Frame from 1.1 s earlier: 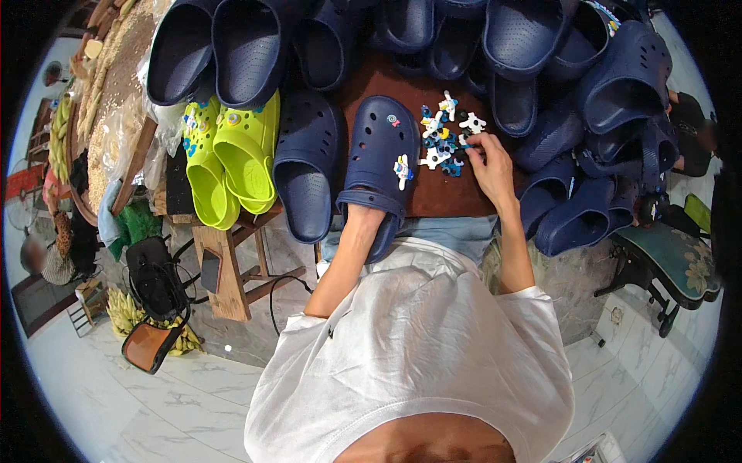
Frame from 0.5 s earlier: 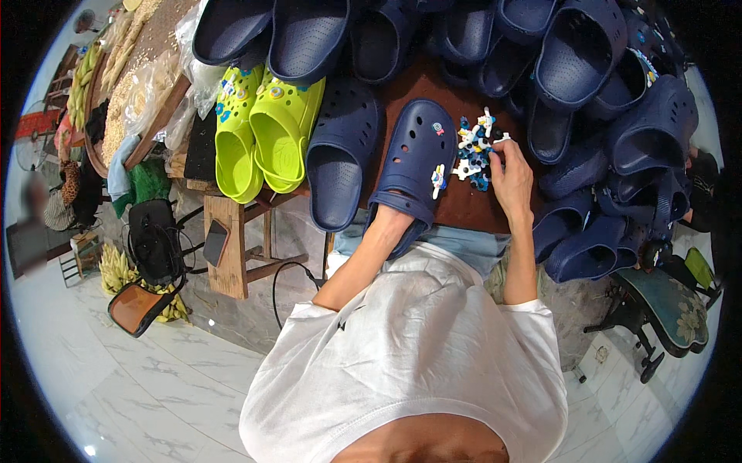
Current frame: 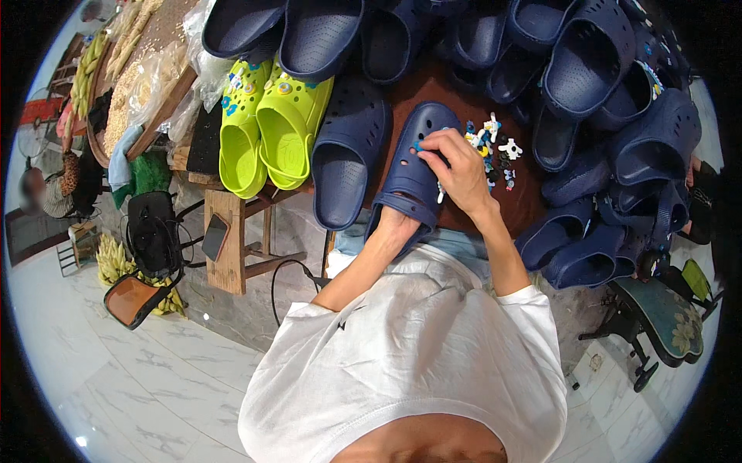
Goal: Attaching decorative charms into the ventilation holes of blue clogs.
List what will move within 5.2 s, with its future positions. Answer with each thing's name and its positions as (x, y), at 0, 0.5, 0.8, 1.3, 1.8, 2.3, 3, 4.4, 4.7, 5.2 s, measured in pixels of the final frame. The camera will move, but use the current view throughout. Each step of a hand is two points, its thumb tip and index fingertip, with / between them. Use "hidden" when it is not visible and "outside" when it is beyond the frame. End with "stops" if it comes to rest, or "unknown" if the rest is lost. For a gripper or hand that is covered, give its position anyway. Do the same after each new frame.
navy clog with charms: (415, 171) (420, 176) (425, 178) (421, 176) (421, 163) (416, 163) (486, 56) (531, 25) stops
blue flower charm: (415, 149) (436, 156) (453, 164) (439, 159) (419, 138) (410, 135) outside hidden hidden hidden
plain navy clog: (349, 153) (349, 153) (349, 153) (349, 153) (349, 153) (349, 153) (349, 153) (349, 153) (349, 153) (363, 156)
left hand: (403, 165)/(419, 154) (420, 172)/(433, 164) (434, 183)/(439, 171) (427, 178)/(436, 168) (409, 161)/(423, 152) (417, 205)/(407, 163) (485, 80)/(468, 34) (510, 110)/(519, 76) (371, 184)/(371, 165) (361, 157)/(365, 153)
right hand: (423, 155)/(428, 146) (442, 160)/(443, 152) (457, 164)/(455, 156) (447, 160)/(443, 148) (477, 175)/(474, 164) (450, 198)/(457, 187) (445, 197)/(451, 179) (481, 191)/(484, 179) (427, 181)/(432, 163) (377, 176)/(393, 139)

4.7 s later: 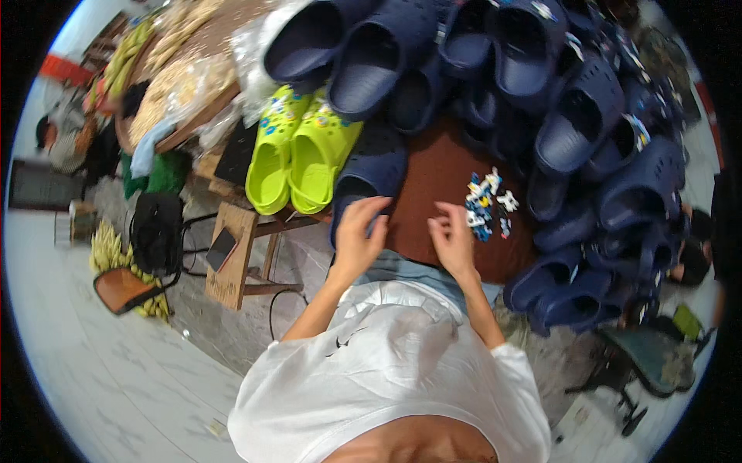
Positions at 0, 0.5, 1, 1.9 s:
plain navy clog: (370, 174) (383, 191) (435, 222) (428, 221)
left hand: (382, 218)/(385, 200) (377, 193)/(380, 192) (422, 227)/(429, 236) (419, 210)/(431, 204)
right hand: (431, 222)/(437, 207) (388, 213)/(406, 182) (439, 256)/(455, 232) (499, 212)/(510, 201)

